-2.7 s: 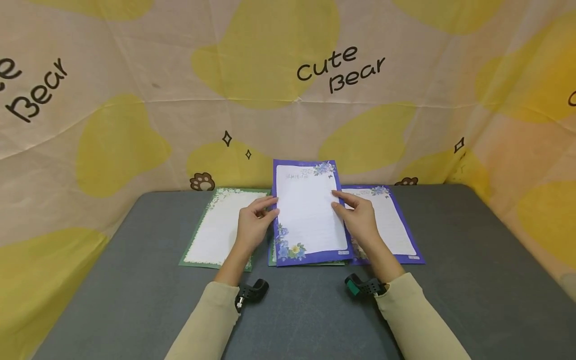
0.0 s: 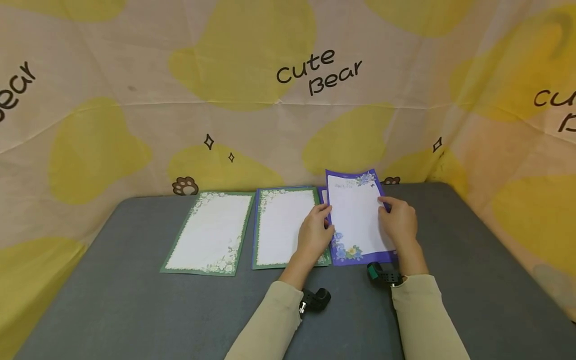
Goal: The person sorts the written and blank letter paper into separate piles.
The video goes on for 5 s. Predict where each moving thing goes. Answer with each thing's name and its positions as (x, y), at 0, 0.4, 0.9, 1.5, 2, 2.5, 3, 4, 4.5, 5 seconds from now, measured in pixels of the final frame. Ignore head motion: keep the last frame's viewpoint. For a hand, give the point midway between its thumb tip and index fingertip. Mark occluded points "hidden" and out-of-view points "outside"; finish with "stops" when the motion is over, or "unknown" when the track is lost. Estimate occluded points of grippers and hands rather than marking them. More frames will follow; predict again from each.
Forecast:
left hand: (329, 215) (328, 220) (329, 223) (332, 219) (290, 215) (276, 218) (276, 226) stops
right hand: (379, 202) (375, 208) (376, 210) (376, 210) (375, 210) (375, 210) (373, 204) (303, 230) stops

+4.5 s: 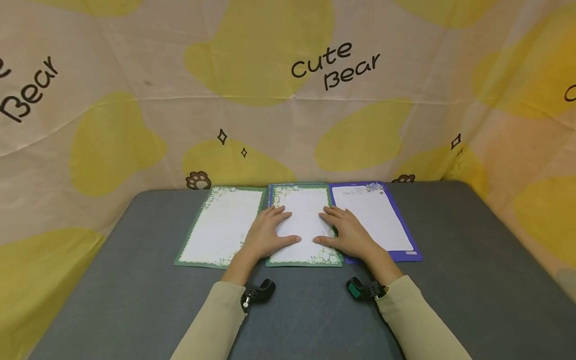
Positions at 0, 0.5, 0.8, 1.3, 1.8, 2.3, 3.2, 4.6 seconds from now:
green-bordered floral letter sheet: (303, 224) (303, 222) (303, 221) (306, 223) (308, 220) (307, 218) (294, 211) (220, 208)
left hand: (292, 225) (290, 224) (288, 222) (291, 219) (282, 208) (280, 205) (270, 199) (199, 195)
right hand: (314, 227) (315, 223) (320, 210) (321, 205) (322, 205) (323, 204) (316, 197) (236, 200)

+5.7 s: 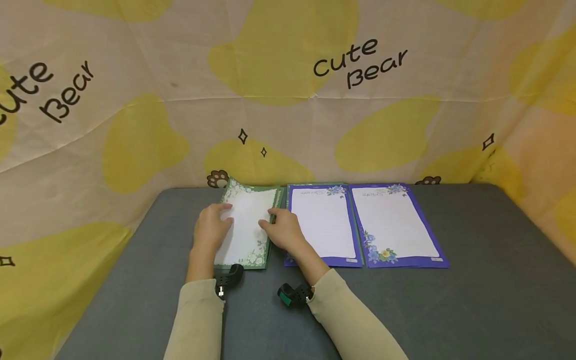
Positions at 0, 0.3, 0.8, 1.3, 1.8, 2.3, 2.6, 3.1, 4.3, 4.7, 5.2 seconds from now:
left hand: (227, 212) (224, 213) (221, 211) (253, 202) (291, 212) (310, 222) (309, 225) (309, 226) (306, 219) (305, 218) (295, 204)
right hand: (259, 216) (258, 214) (257, 214) (275, 218) (319, 215) (324, 220) (323, 222) (323, 223) (339, 202) stops

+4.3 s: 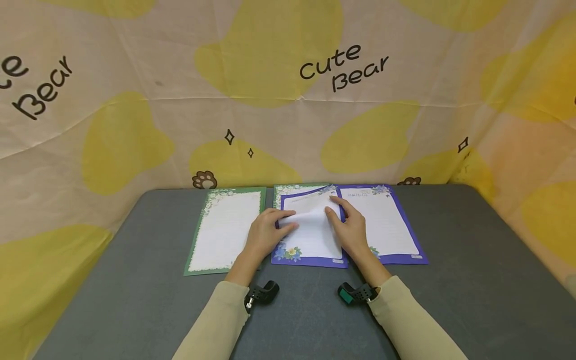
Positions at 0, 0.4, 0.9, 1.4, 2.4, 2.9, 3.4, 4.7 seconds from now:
purple-bordered floral letter sheet: (310, 224) (312, 221) (309, 216) (314, 213) (372, 207) (372, 217) (372, 224) (376, 223)
left hand: (293, 219) (292, 218) (282, 204) (285, 205) (342, 204) (343, 216) (343, 221) (318, 216)
right hand: (325, 202) (324, 203) (324, 199) (332, 197) (396, 185) (396, 195) (394, 206) (394, 210)

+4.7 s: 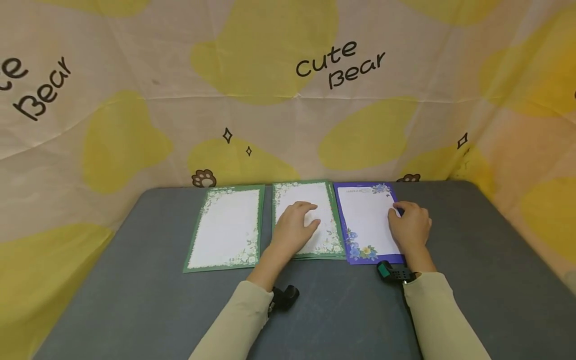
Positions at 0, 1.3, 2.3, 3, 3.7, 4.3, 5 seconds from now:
left hand: (316, 214) (294, 224) unknown
right hand: (392, 207) (384, 201) (314, 223) (315, 222) (331, 198) (326, 202) (324, 197)

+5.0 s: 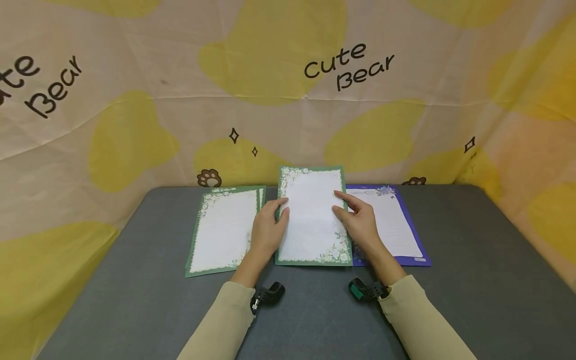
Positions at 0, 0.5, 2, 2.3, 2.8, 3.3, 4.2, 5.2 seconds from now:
green-bordered floral letter sheet: (312, 215) (313, 212) (236, 200) (236, 204) (233, 219) (233, 229) stops
left hand: (285, 203) (288, 205) (207, 189) (208, 192) (206, 206) (211, 215) (218, 214) (300, 227)
right hand: (330, 199) (331, 198) (262, 186) (262, 191) (256, 208) (255, 219) (266, 219) (314, 223)

